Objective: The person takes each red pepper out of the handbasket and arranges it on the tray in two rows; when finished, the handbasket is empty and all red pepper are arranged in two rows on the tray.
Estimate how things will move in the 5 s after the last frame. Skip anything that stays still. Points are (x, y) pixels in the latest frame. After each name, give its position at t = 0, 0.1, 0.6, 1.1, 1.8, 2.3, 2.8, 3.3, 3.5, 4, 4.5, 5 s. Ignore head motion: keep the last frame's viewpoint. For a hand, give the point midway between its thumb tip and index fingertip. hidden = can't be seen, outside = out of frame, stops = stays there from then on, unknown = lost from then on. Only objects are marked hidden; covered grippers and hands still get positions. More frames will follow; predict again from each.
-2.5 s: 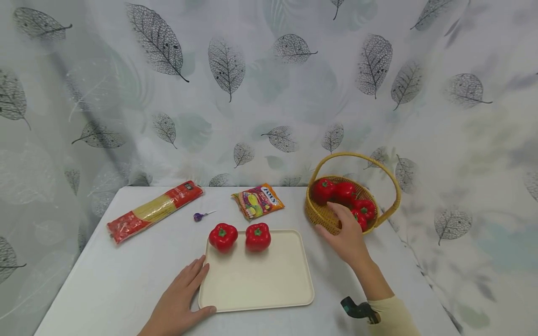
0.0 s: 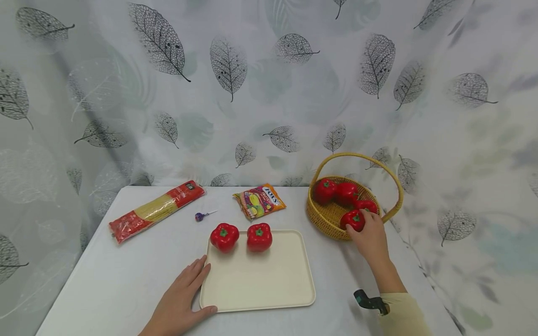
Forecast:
red bell pepper: (354, 221) (354, 221) (353, 221) (353, 220) (351, 218) (350, 216) (349, 213) (344, 211) (342, 211) (336, 211) (328, 211) (318, 216)
right hand: (358, 218) (358, 218) (358, 220) (358, 218) (355, 214) (355, 212) (352, 209) (348, 208) (346, 208) (338, 209) (331, 209) (321, 213)

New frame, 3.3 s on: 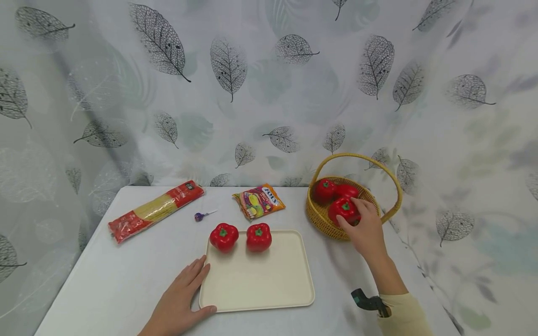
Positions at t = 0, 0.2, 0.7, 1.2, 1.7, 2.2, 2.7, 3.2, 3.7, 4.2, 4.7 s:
red bell pepper: (344, 211) (341, 211) (335, 211) (327, 211) (318, 216) (308, 220) (301, 224) (296, 228) (293, 232) stops
right hand: (348, 208) (345, 208) (337, 209) (330, 209) (320, 213) (310, 219) (303, 222) (298, 227) (295, 230) stops

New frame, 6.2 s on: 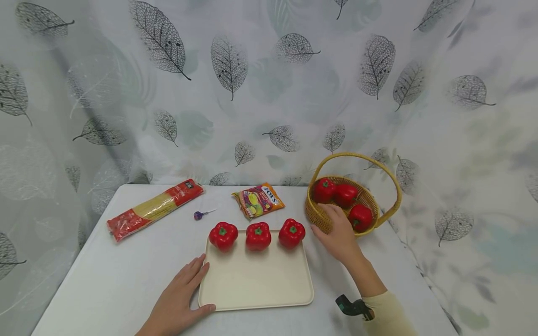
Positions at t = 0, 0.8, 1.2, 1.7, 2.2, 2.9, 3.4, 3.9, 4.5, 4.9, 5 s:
right hand: (317, 216) (329, 202) (333, 199) (337, 190) (335, 187) (331, 187) (333, 187) (331, 188) stops

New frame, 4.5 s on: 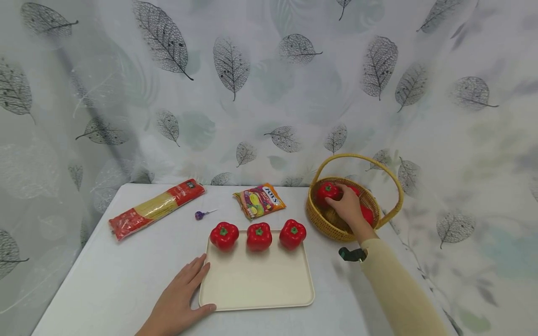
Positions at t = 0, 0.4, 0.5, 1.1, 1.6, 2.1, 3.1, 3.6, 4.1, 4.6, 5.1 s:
red bell pepper: (329, 193) (330, 195) (330, 195) (331, 195) (331, 195) (332, 196) (318, 200) (306, 207) (291, 215) (277, 225) (262, 239)
right hand: (334, 191) (336, 192) (336, 192) (338, 192) (339, 193) (340, 194) (326, 199) (313, 206) (298, 214) (282, 225) (267, 239)

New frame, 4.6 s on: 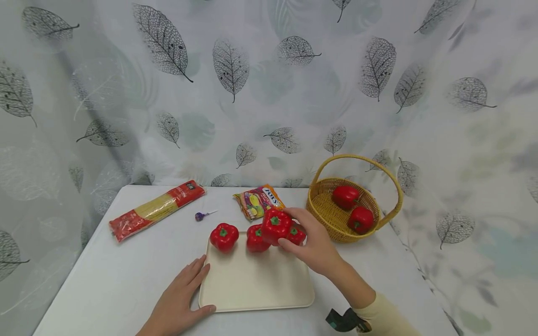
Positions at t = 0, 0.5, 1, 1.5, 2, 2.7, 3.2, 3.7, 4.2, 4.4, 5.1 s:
red bell pepper: (277, 226) (261, 240) (245, 256) (232, 269) (225, 280) stops
right hand: (282, 226) (266, 240) (251, 254) (237, 268) (229, 279) (228, 281) (242, 267) (284, 238) (320, 217) (330, 211) (345, 210)

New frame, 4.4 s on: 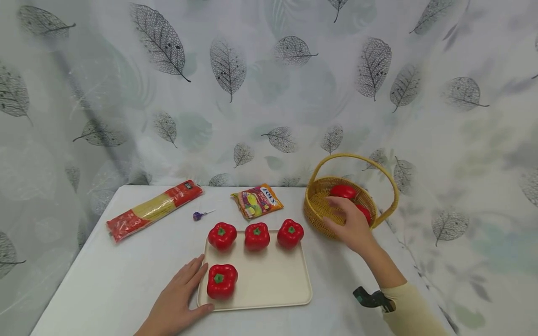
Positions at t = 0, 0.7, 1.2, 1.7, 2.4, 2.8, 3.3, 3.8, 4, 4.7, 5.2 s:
red bell pepper: (364, 215) (364, 215) (354, 215) (349, 215) (346, 217) (342, 214) (338, 208) (336, 206) stops
right hand: (327, 210) (342, 208) (343, 212) (346, 215) (347, 214) (345, 210) (345, 205) (343, 204) stops

